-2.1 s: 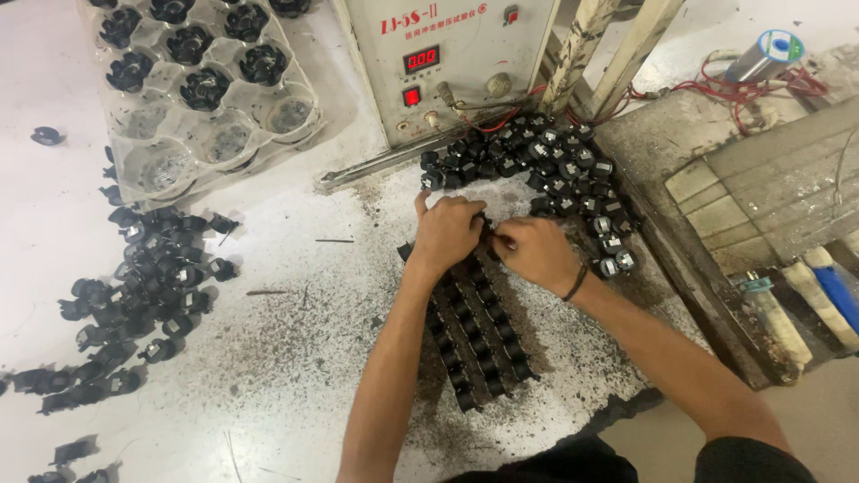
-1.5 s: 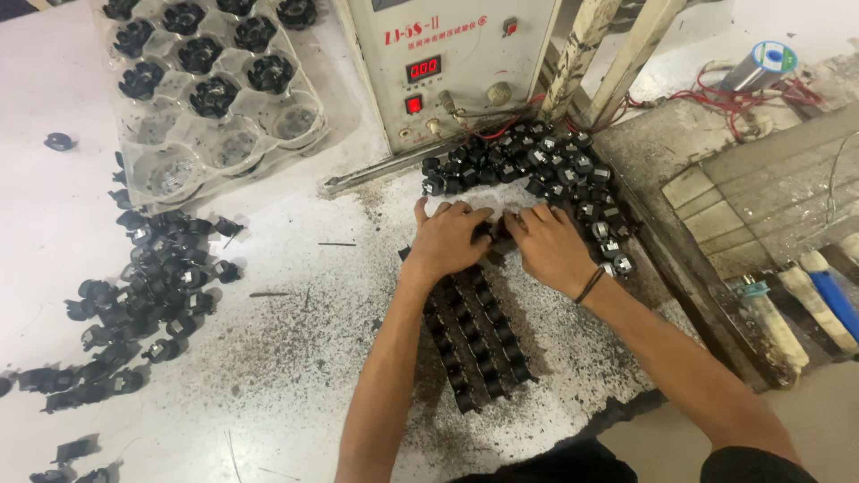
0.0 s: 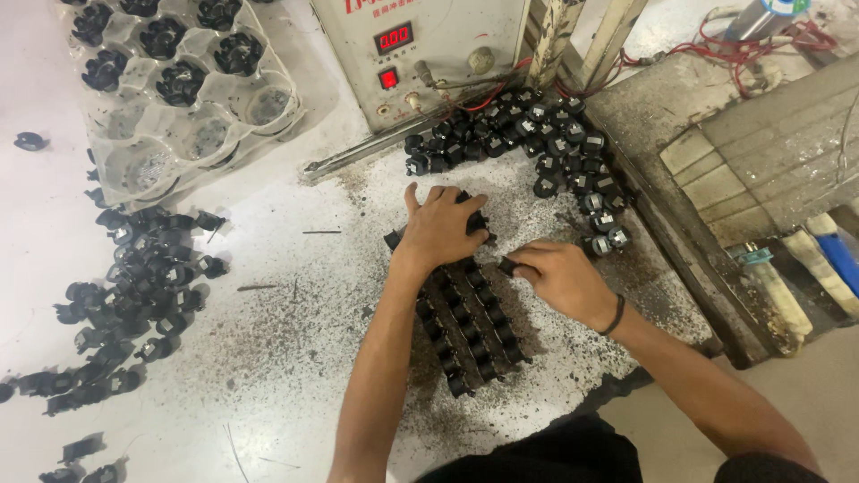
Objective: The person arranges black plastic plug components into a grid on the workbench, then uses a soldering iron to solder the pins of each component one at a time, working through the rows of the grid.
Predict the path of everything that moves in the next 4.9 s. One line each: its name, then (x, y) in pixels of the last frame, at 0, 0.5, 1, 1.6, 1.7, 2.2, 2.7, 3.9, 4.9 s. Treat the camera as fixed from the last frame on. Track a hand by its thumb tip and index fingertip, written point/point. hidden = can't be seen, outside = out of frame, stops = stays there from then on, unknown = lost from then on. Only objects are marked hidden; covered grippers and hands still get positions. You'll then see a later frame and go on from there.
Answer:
black plastic plug component: (510, 266) (493, 247) (493, 247) hidden hidden hidden hidden hidden hidden
black plastic plug component: hidden hidden hidden hidden hidden (539, 294) (502, 282) hidden hidden
left hand: (484, 238)/(483, 201) (482, 236)/(482, 196) (488, 240)/(484, 196) (490, 258)/(482, 200) (492, 259)/(484, 198) (504, 279)/(499, 189) (497, 278)/(490, 191) (508, 306)/(504, 301) (519, 324)/(517, 324)
right hand: (512, 271)/(510, 258) (531, 223)/(532, 213) (527, 218)/(532, 209) (500, 258)/(512, 264) (525, 199)/(534, 196) (530, 297)/(537, 293) (566, 201)/(568, 195) (570, 306)/(565, 288) (534, 359)/(543, 353)

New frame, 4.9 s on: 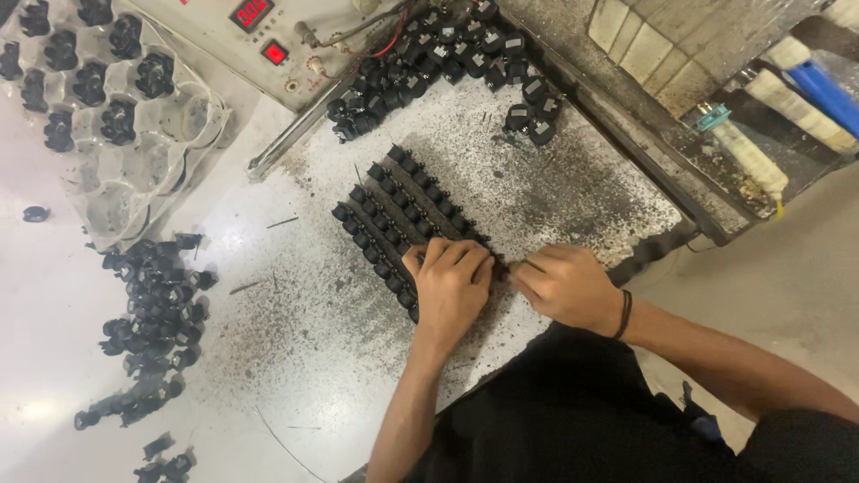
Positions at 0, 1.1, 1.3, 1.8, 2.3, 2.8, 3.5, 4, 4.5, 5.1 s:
black plastic plug component: hidden hidden hidden hidden (462, 99) (464, 159) hidden hidden hidden hidden
black plastic plug component: hidden hidden hidden hidden hidden hidden (488, 102) (488, 102) (500, 158) (482, 187)
left hand: (486, 257)/(484, 257) (411, 154)/(413, 141) (419, 140)/(416, 119) (440, 137)/(443, 127) (457, 152)/(453, 132) (452, 152)/(453, 129) (453, 156)/(438, 110) (455, 164)/(447, 127) (474, 182)/(445, 119) (477, 182)/(448, 111)
right hand: (510, 287)/(520, 279) (411, 95)/(404, 74) (450, 115)/(438, 98) (452, 156)/(457, 143) (473, 111)/(469, 103) (476, 150)/(482, 142) (519, 152)/(488, 133) (489, 162)/(481, 147) (527, 172)/(514, 157) (532, 140)/(533, 112)

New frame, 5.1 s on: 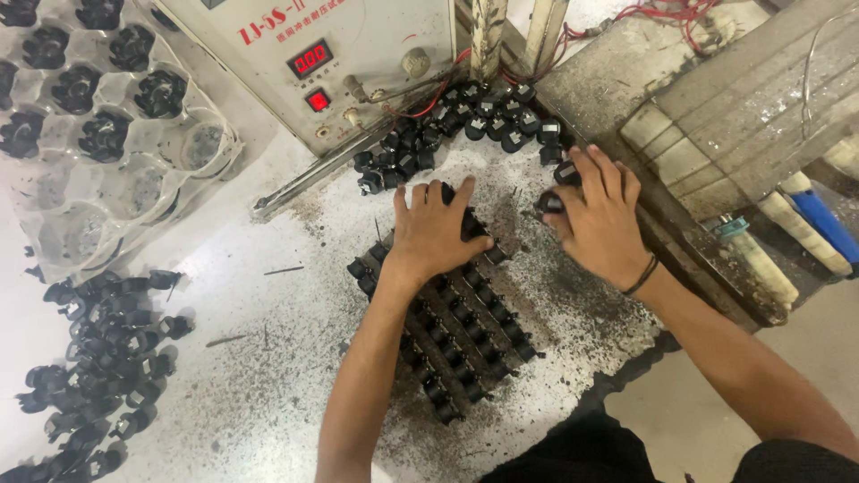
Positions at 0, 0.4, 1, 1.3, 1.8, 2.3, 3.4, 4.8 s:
black plastic plug component: (550, 204) (552, 255) (506, 268) (505, 269) hidden hidden hidden hidden
black plastic plug component: hidden hidden hidden hidden (561, 172) (563, 225) hidden hidden
black plastic plug component: hidden hidden hidden hidden (548, 153) (548, 153) (553, 206) (542, 321)
left hand: (491, 248)/(469, 176) (497, 264)/(474, 182) (496, 261)/(471, 186) (499, 257)/(474, 185) (501, 273)/(500, 270) (507, 288)/(506, 281) (516, 309)/(513, 302) (423, 200)/(418, 182)
right hand: (550, 217)/(555, 192) (559, 280)/(532, 257) (515, 281)/(511, 268) (591, 208)/(583, 183) (524, 303)/(532, 296) (553, 234)/(564, 210) (548, 232)/(553, 189) (539, 339)/(547, 308)

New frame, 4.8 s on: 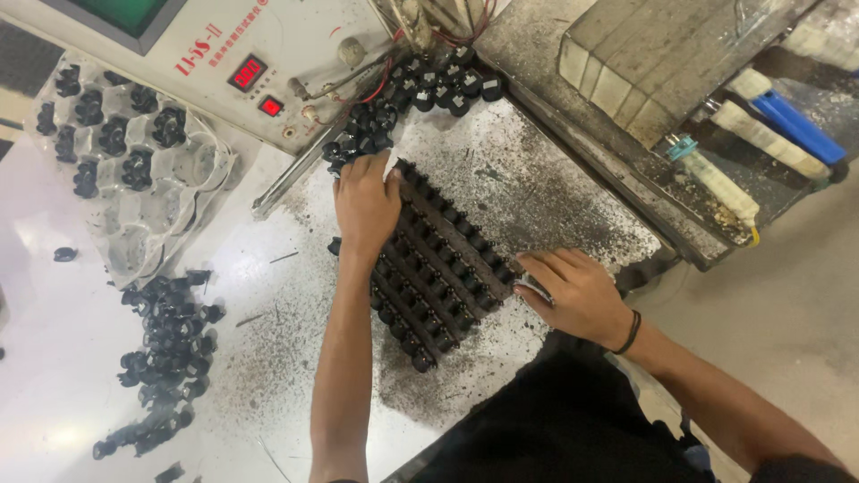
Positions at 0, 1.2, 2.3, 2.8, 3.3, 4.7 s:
blue-handled soldering iron: (821, 48) (821, 48) hidden hidden hidden (848, 41)
thin silver solder wire: hidden hidden (392, 481) (431, 432) (459, 449) (650, 363)
left hand: (394, 175)/(388, 159) (408, 159)/(406, 136) outside (396, 482)/(403, 480) outside (619, 367)/(634, 352)
right hand: (519, 290)/(521, 259) (517, 286)/(518, 272) (400, 459)/(376, 463) unknown

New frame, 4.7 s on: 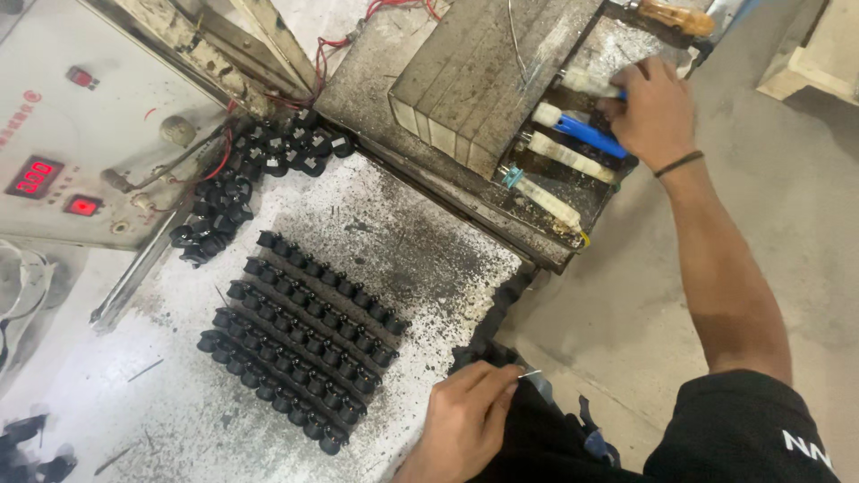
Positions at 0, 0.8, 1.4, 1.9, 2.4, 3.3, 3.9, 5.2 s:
blue-handled soldering iron: (591, 85) (446, 275) (566, 326) (559, 320) (542, 324) (498, 318) (514, 291) (529, 293)
thin silver solder wire: (529, 374) (426, 412) (348, 440) (372, 446) (376, 436) (383, 420) hidden hidden
left hand: (506, 386)/(515, 367) (455, 304)/(460, 291) (402, 359)/(392, 331) (424, 363)/(412, 342) (417, 355)/(407, 335) (417, 343)/(408, 328) (393, 343)/(386, 326) (402, 333)/(396, 326)
right hand: (606, 100)/(622, 84) (491, 389)/(488, 343) (568, 333)/(564, 305) (547, 327)/(551, 295) (530, 323)/(527, 291) (495, 335)/(480, 314) (496, 303)/(486, 271) (501, 305)/(513, 272)

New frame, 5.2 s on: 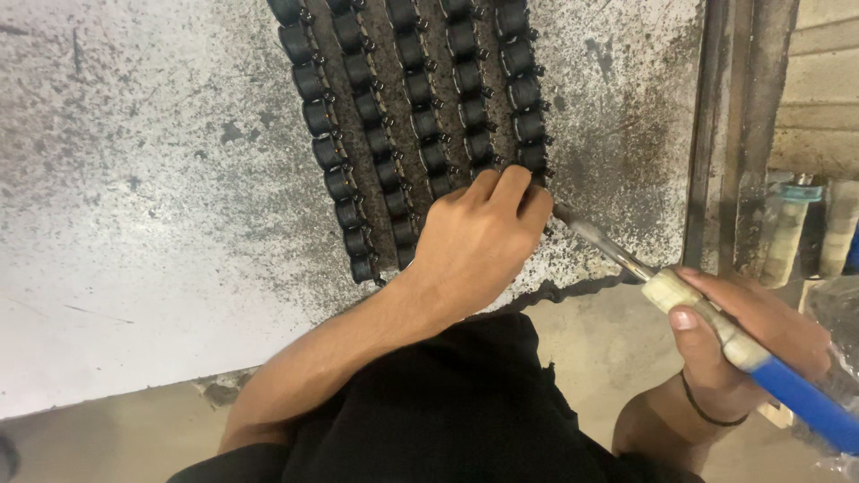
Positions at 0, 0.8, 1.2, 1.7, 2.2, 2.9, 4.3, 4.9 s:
blue-handled soldering iron: (698, 311) (712, 308) (711, 300) (712, 275) (674, 284) (710, 238) (725, 209) (714, 190)
left hand: (522, 218)/(527, 206) (520, 202)/(530, 191) (520, 200)/(531, 183) (514, 196)/(527, 174) (522, 205)/(539, 179) (515, 164)/(524, 146) (504, 138)/(543, 112) (520, 117)/(529, 105)
right hand: (673, 302)/(694, 272) (700, 302)/(723, 276) (702, 292)/(713, 263) (698, 270)/(712, 245) (647, 293)/(651, 275) (700, 235)/(729, 215) (718, 200)/(762, 182) (701, 185)/(714, 163)

